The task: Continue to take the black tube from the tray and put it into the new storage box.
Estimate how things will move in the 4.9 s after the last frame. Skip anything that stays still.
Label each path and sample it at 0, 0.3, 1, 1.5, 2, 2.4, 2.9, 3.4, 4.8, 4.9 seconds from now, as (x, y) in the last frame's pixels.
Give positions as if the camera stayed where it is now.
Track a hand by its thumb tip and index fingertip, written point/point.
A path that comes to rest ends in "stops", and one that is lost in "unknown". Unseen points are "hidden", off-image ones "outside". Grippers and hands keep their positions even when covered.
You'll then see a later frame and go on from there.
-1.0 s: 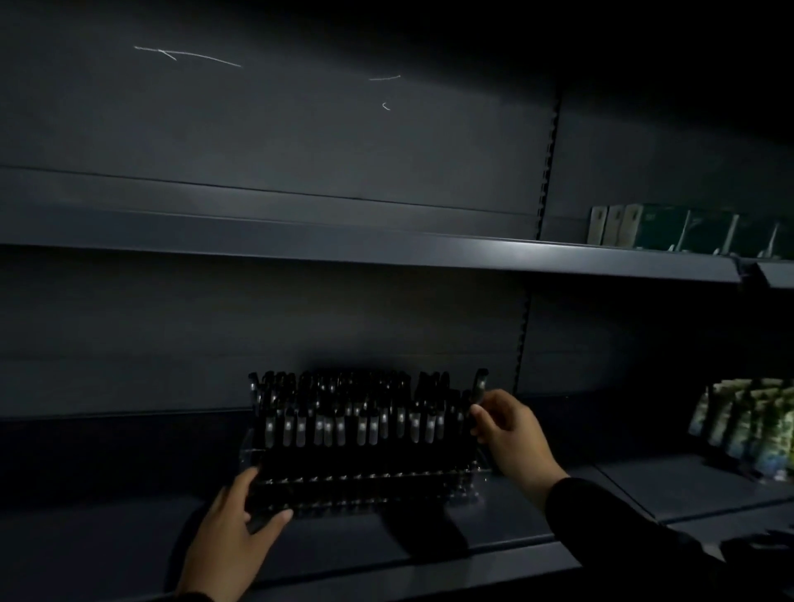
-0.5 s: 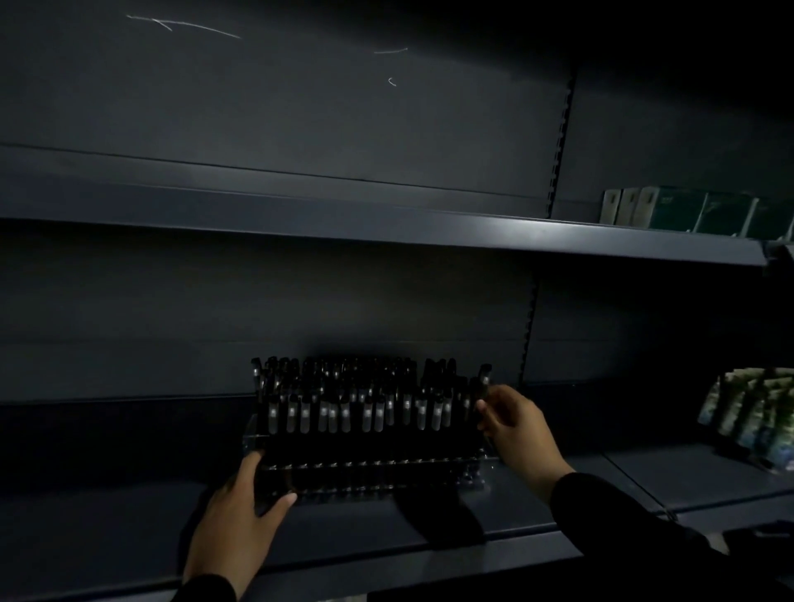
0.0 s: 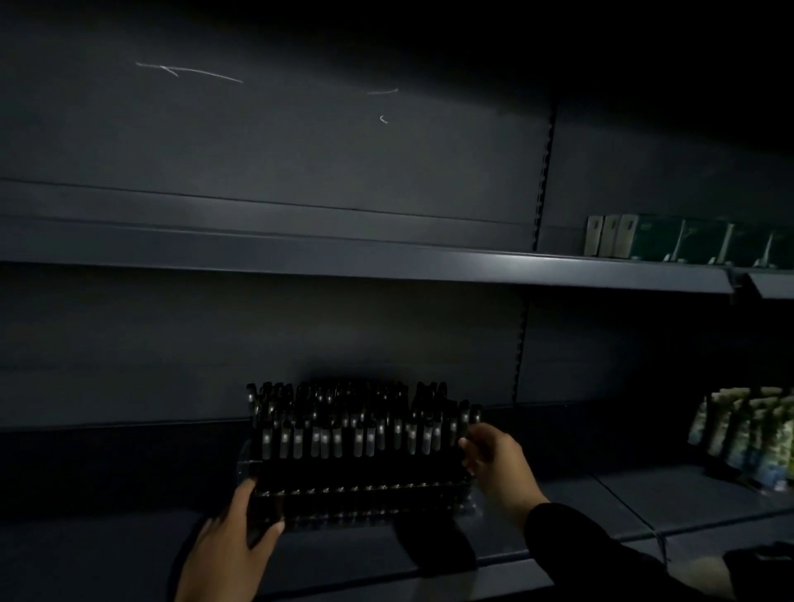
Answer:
black pen-like tube: (470, 452) (471, 450) (471, 470) hidden hidden hidden hidden hidden hidden hidden
black pen-like tube: hidden hidden outside outside outside outside outside outside (487, 421) (482, 420)
left hand: (286, 522)/(253, 471) (284, 516)/(252, 468) outside outside outside outside outside outside (281, 528)/(252, 483) (289, 526)/(259, 481)
right hand: (470, 451)/(461, 437) (467, 458)/(460, 453) outside outside outside outside outside outside (484, 400)/(489, 398) (478, 401)/(483, 396)

